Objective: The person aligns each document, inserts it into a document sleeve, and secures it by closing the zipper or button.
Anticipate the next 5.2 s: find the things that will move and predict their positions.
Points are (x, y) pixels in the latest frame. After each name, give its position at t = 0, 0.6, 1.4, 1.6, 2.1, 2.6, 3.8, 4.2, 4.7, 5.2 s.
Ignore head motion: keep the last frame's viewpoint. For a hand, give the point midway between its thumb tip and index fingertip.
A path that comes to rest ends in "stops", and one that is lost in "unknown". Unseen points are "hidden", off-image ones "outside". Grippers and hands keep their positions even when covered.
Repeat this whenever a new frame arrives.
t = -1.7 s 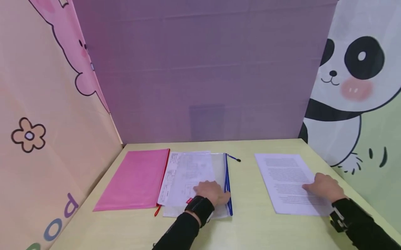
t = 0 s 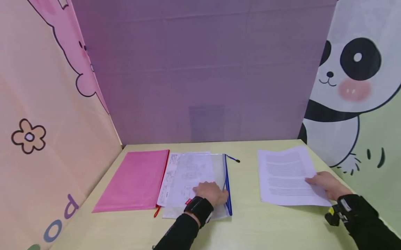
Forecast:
white printed text document: (289, 177) (265, 169) (254, 180) (255, 181) (256, 184) (256, 184) (245, 183) (245, 183) (244, 184) (240, 184)
right hand: (310, 179) (285, 172) (269, 181) (271, 183) (272, 185) (273, 186) (260, 184) (260, 184) (268, 190) (264, 190)

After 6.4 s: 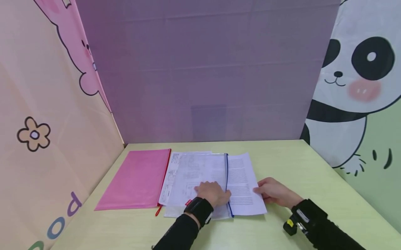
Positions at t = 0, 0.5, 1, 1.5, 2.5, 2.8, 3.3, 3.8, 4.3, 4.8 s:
white printed text document: (229, 183) (229, 184) (225, 184) (223, 183) (216, 183) (213, 182) (211, 182) (211, 182) (208, 182) (205, 181)
right hand: (254, 191) (258, 191) (254, 191) (251, 191) (244, 191) (241, 190) (239, 191) (240, 192) (237, 192) (233, 192)

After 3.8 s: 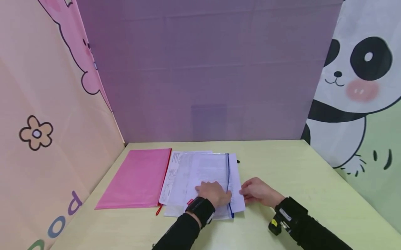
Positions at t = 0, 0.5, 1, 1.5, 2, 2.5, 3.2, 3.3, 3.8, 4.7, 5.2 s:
white printed text document: (212, 181) (209, 181) (206, 181) (206, 181) (205, 181) (202, 181) (201, 181) (201, 181) (202, 182) (215, 183) (220, 183)
clear document sleeve with blue zipper: (202, 183) (201, 183) (202, 183) (202, 183) (201, 182) (201, 182) (201, 182) (201, 182) (202, 183) (215, 184) (221, 184)
left hand: (224, 192) (224, 191) (223, 190) (223, 190) (223, 189) (225, 187) (226, 185) (226, 185) (227, 187) (234, 200) (234, 204)
right hand: (241, 192) (238, 192) (234, 191) (233, 190) (233, 189) (230, 188) (229, 191) (229, 191) (230, 193) (259, 177) (268, 178)

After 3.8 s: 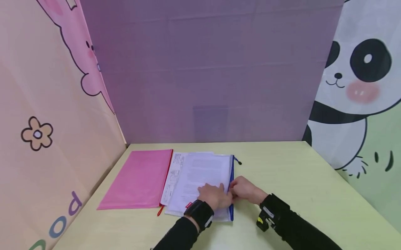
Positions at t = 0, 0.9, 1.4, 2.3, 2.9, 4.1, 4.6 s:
white printed text document: (203, 183) (216, 184) (221, 184) (222, 184) (222, 185) hidden (223, 183)
clear document sleeve with blue zipper: (203, 184) (216, 185) (221, 185) stops
left hand: (228, 188) (235, 201) (235, 205) (235, 205) unknown
right hand: (231, 194) (260, 178) (269, 180) (274, 177) (272, 181) (265, 185) (264, 185)

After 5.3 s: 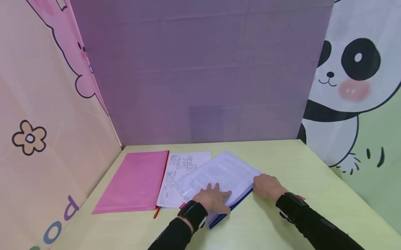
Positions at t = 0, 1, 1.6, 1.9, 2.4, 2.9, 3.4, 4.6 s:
right hand: (258, 187) (257, 189) (254, 191) (254, 192) (251, 194) (252, 194) (250, 195) (247, 199)

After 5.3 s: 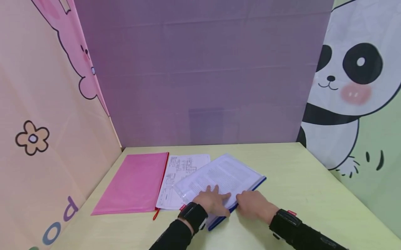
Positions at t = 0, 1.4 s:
right hand: (242, 206) (234, 213)

